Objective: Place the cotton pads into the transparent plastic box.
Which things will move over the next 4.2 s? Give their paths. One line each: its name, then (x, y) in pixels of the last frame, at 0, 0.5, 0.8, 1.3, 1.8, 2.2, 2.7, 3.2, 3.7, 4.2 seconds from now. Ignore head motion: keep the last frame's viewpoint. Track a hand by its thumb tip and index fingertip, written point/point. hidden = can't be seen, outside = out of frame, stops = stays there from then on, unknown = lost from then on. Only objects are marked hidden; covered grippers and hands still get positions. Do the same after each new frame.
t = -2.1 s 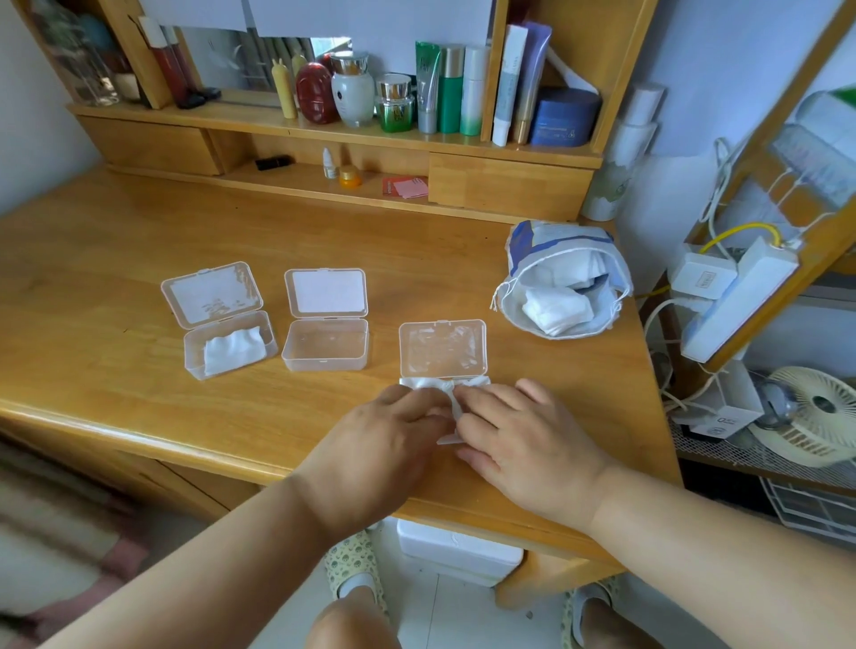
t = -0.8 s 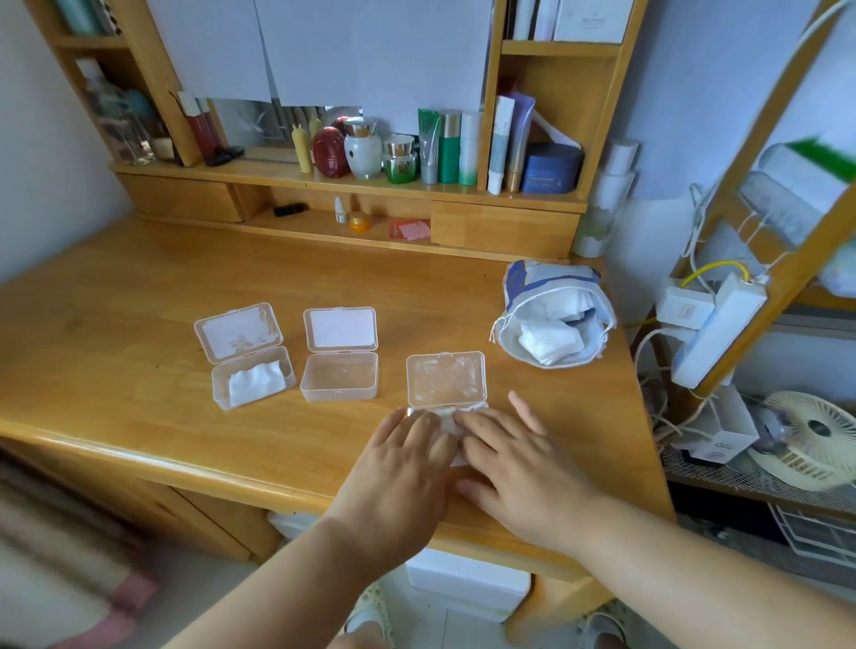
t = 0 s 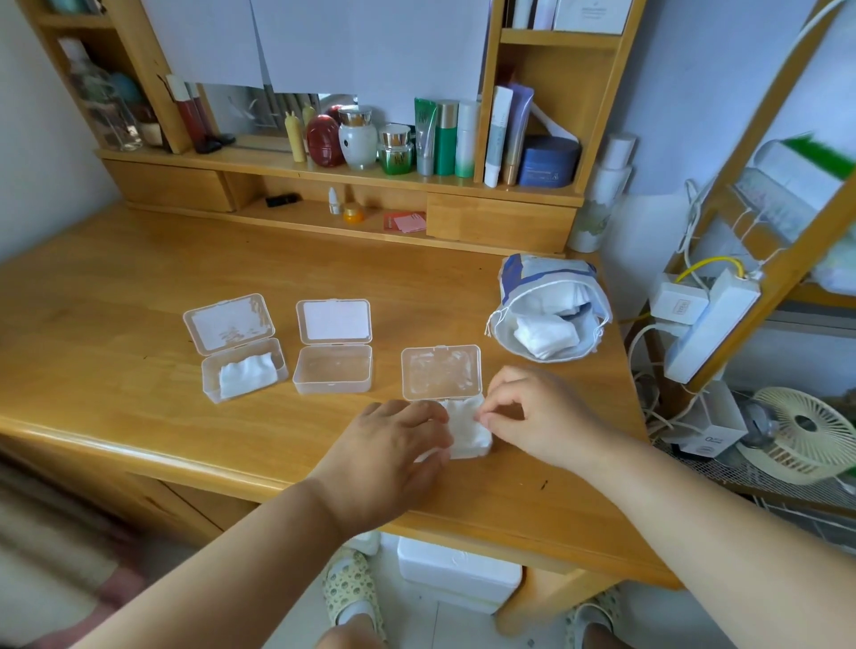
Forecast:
layer of white cotton pads: (457, 426) (459, 427) (458, 426) (457, 426) (435, 430) (438, 429) (446, 427) (453, 424) stops
stack of white cotton pads: (544, 333) (544, 333) (544, 333) (544, 333) (544, 333) (544, 333) (544, 333) (544, 333) (549, 358) (555, 395)
left hand: (445, 458)/(450, 448) (449, 468)/(449, 446) (452, 460)/(466, 436) (450, 473)/(465, 436) (412, 457)/(424, 434) (412, 473)/(419, 455) (421, 452)/(413, 456) (423, 451)/(415, 441) (419, 443)/(416, 445) (430, 440)/(419, 407)
right hand: (476, 414)/(472, 417) (471, 429)/(474, 417) (468, 447)/(470, 419) (469, 447)/(474, 416) (457, 452)/(442, 413) (452, 467)/(437, 430) (462, 463)/(465, 444) (525, 365)/(527, 356) (516, 336)/(549, 314) (562, 354)/(525, 361)

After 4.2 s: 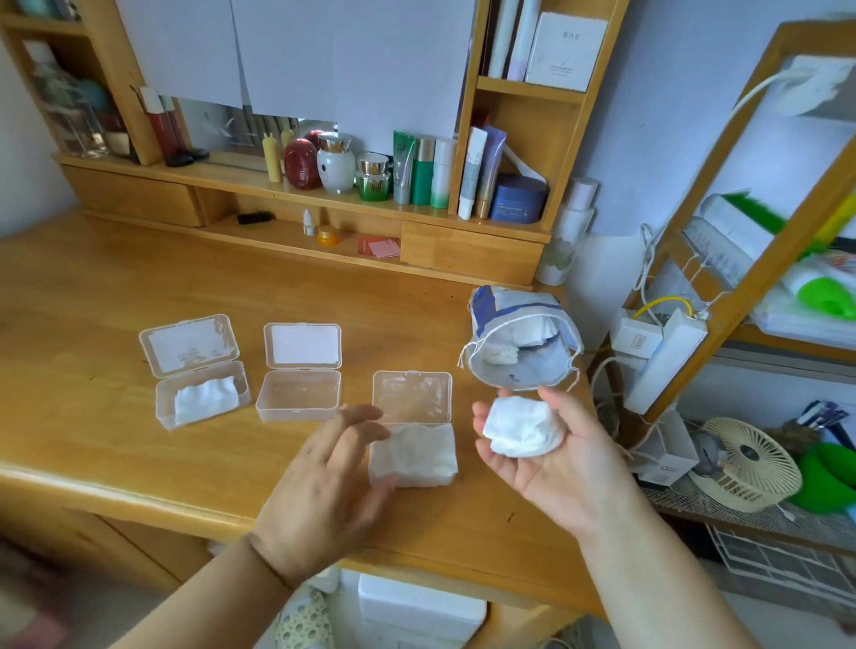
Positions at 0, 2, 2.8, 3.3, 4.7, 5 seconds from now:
clear plastic box with transparent lid: (413, 427) (413, 427) (413, 427) (415, 423) (407, 335) (410, 336)
stack of white cotton pads: (522, 427) (517, 527) (491, 432) (508, 439) (513, 461) (510, 463)
single white cotton pad: hidden (453, 548) (422, 446) (440, 455) (413, 349) (411, 349)
left hand: (397, 472)/(388, 437) (429, 546)/(419, 525) (396, 446)/(406, 442) (435, 474)/(434, 431) (401, 370)/(416, 360) (388, 384)/(403, 349)
right hand: (529, 387)/(494, 392) (510, 520)/(488, 497) (489, 419)/(478, 411) (507, 426)/(492, 412) (518, 452)/(499, 430) (516, 453)/(496, 439)

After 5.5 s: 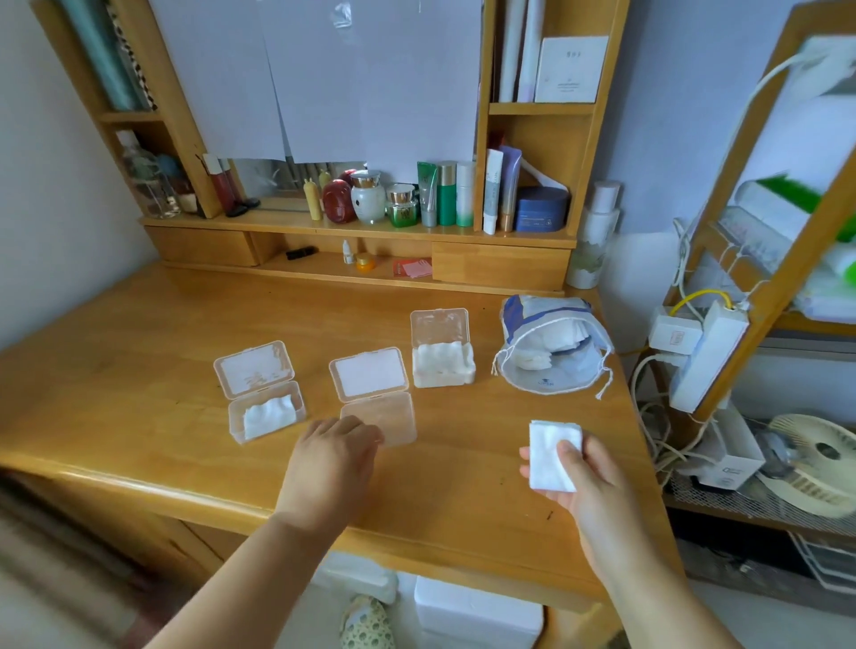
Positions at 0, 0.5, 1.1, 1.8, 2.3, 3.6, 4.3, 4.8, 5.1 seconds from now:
clear plastic box with white-labeled lid: (374, 397) (482, 439) (481, 429) stops
stack of white cotton pads: (554, 455) (570, 475) (538, 511) (593, 551) (568, 594) (554, 579) (486, 561) (499, 547) (519, 571)
left hand: (360, 463)/(371, 456) (500, 504)/(496, 476) (544, 507)/(529, 510) (591, 589)/(574, 540) (531, 577)/(557, 589) (568, 569)/(543, 537) (454, 541)/(505, 535) (487, 545)/(501, 544) (523, 569)/(509, 566)
right hand: (557, 442)/(542, 432) (571, 463)/(544, 443) (541, 510)/(515, 484) (595, 561)/(567, 525) (577, 568)/(515, 564) (565, 576)/(512, 540) (536, 561)/(479, 555) (512, 569)/(493, 577) (525, 559)/(523, 559)

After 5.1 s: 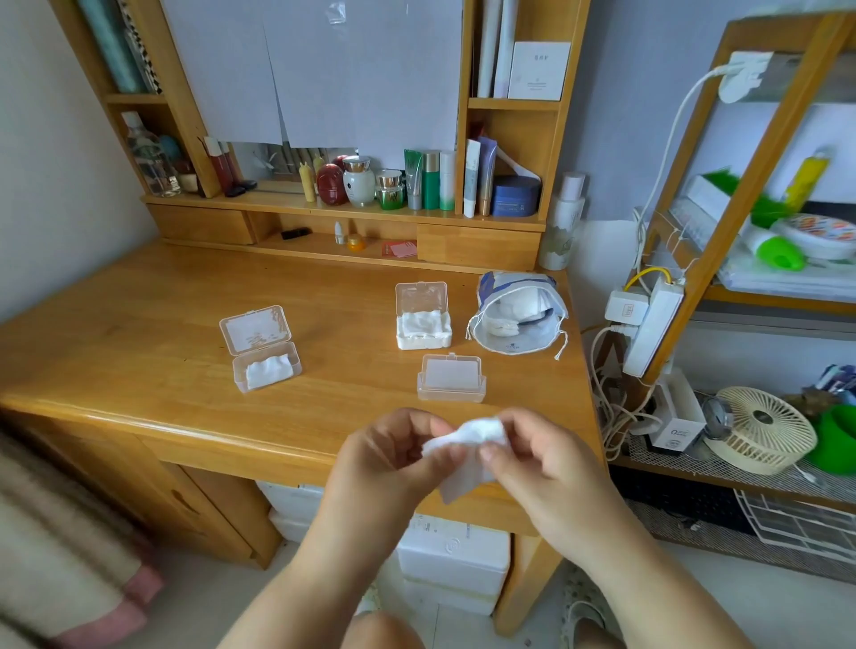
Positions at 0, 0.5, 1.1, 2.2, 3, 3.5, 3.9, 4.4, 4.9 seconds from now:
stack of white cotton pads: (467, 452) (475, 456) (460, 475) (451, 472) (453, 468) (466, 453) (461, 428) (443, 401) (455, 382)
left hand: (469, 450)/(458, 446) (475, 421)/(476, 436) (415, 421)/(450, 465) (418, 411)/(440, 417) (423, 411)/(442, 442) (456, 422)/(420, 397) (462, 424)/(452, 438) (442, 402)/(441, 388) (442, 378)/(426, 362)
right hand: (473, 447)/(470, 446) (490, 427)/(458, 427) (473, 450)/(466, 423) (462, 450)/(456, 476) (459, 447)/(454, 474) (474, 431)/(458, 441) (472, 388)/(452, 429) (439, 407)/(437, 390) (456, 387)/(468, 356)

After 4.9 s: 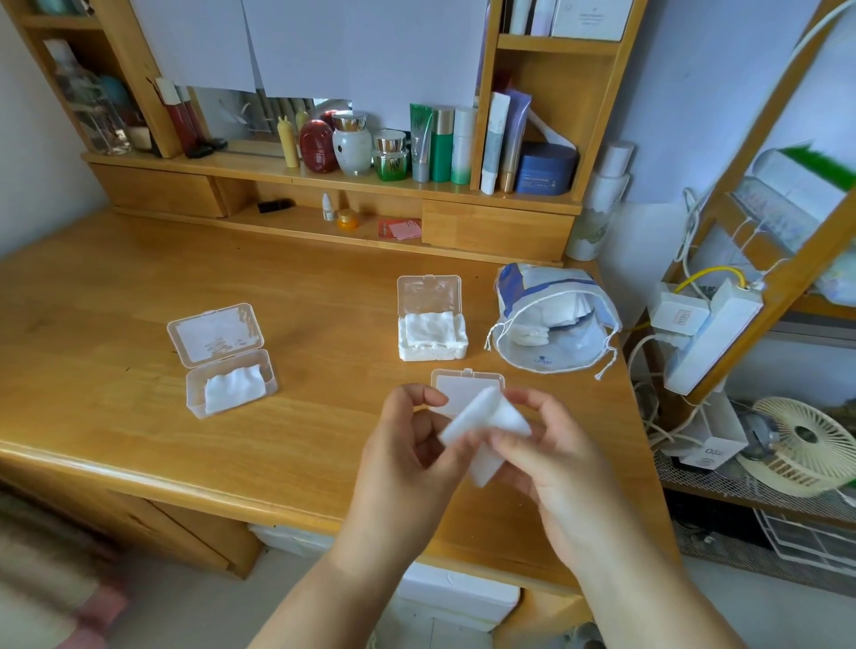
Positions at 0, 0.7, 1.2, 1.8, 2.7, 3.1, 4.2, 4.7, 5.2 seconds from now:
clear plastic box with white-labeled lid: (465, 400) (476, 416) (482, 414) (477, 416) (477, 415) (478, 416) (475, 418) (470, 421) (413, 398)
stack of white cotton pads: (484, 428) (486, 438) (473, 443) (472, 453) (474, 466) (475, 470) (483, 484) (482, 486) (429, 449)
left hand: (467, 425)/(445, 401) (472, 481)/(465, 479) (473, 489)/(433, 428) (469, 486)/(457, 443) (472, 492)/(471, 460) (466, 493)/(460, 473) (480, 495)/(487, 461) (463, 499)/(482, 468) (434, 456)/(432, 433)
right hand: (484, 432)/(499, 389) (489, 430)/(481, 410) (480, 428)/(479, 398) (469, 442)/(472, 411) (486, 441)/(482, 403) (485, 457)/(492, 475) (495, 487)/(500, 489) (496, 485)/(509, 495) (546, 399)/(539, 373)

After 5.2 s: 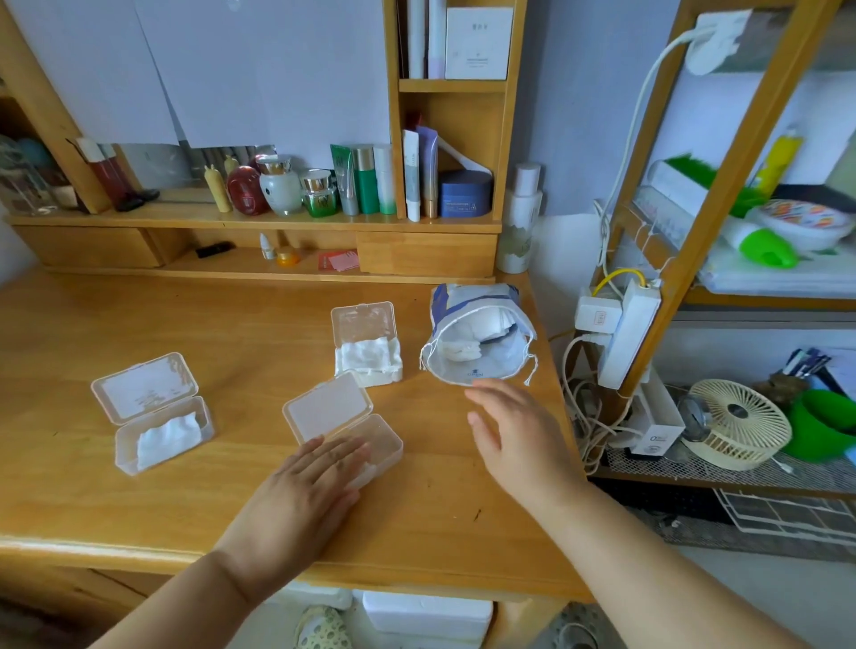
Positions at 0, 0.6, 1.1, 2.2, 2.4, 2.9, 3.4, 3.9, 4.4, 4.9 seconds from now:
clear plastic box with white-labeled lid: (342, 427) (341, 425) (342, 429) (315, 481) stops
stack of white cotton pads: (360, 475) (360, 475) (352, 476) (306, 519) stops
stack of white cotton pads: hidden hidden (495, 342) (458, 531) (445, 545) (430, 566) (443, 578) (416, 537) (446, 610) (455, 617)
left hand: (362, 481)/(368, 459) (356, 489)/(375, 463) (356, 494)/(363, 461) (463, 550)/(430, 569) (447, 556)/(432, 552) (442, 574)/(412, 583) (452, 553)/(471, 560) (379, 493)/(406, 500) (432, 560)/(467, 548) (432, 570)/(473, 557)
right hand: (471, 412)/(465, 387) (468, 342)/(464, 351) (503, 354)/(511, 361) (468, 529)/(447, 503) (467, 533)/(465, 546) (479, 569)/(460, 520) (455, 566)/(464, 558) (471, 583)/(471, 586) (457, 594)/(457, 577) (457, 586)/(453, 568)

